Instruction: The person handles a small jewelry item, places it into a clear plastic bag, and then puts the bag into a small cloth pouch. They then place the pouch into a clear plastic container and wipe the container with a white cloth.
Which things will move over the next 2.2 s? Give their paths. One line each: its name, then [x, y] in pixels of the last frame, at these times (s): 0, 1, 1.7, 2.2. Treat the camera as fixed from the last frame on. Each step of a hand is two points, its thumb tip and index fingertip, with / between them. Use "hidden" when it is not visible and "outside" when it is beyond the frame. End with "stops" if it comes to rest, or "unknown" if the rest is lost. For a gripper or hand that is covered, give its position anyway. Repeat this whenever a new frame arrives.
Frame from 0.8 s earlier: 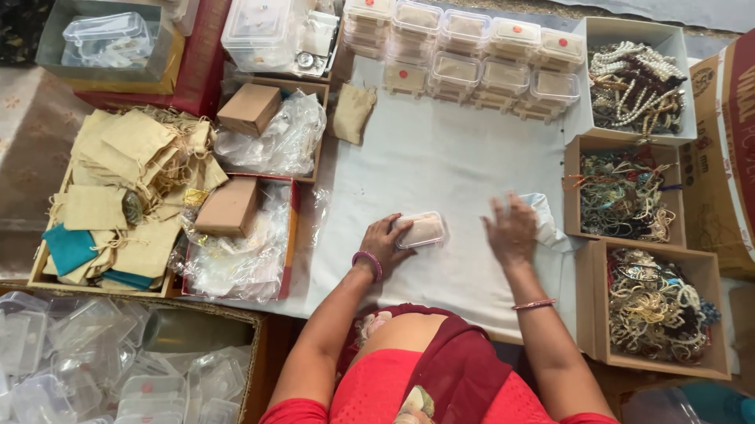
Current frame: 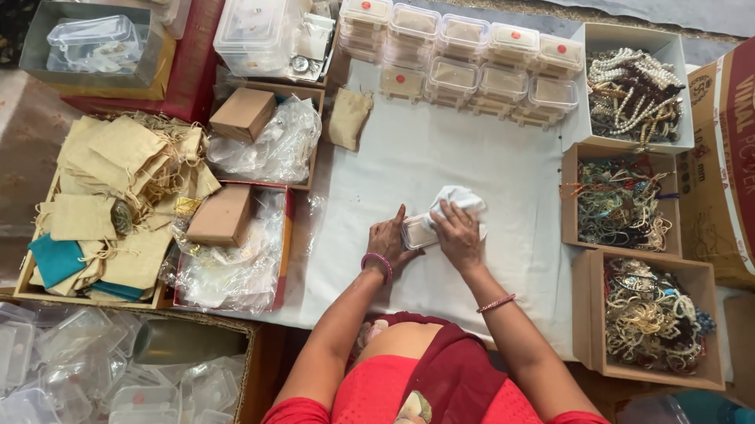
white cloth: [460, 207] [437, 215] [453, 204] [451, 205]
right hand: [431, 225]/[432, 213] [415, 237]/[420, 207] [427, 223]/[429, 203] [426, 226]/[426, 205]

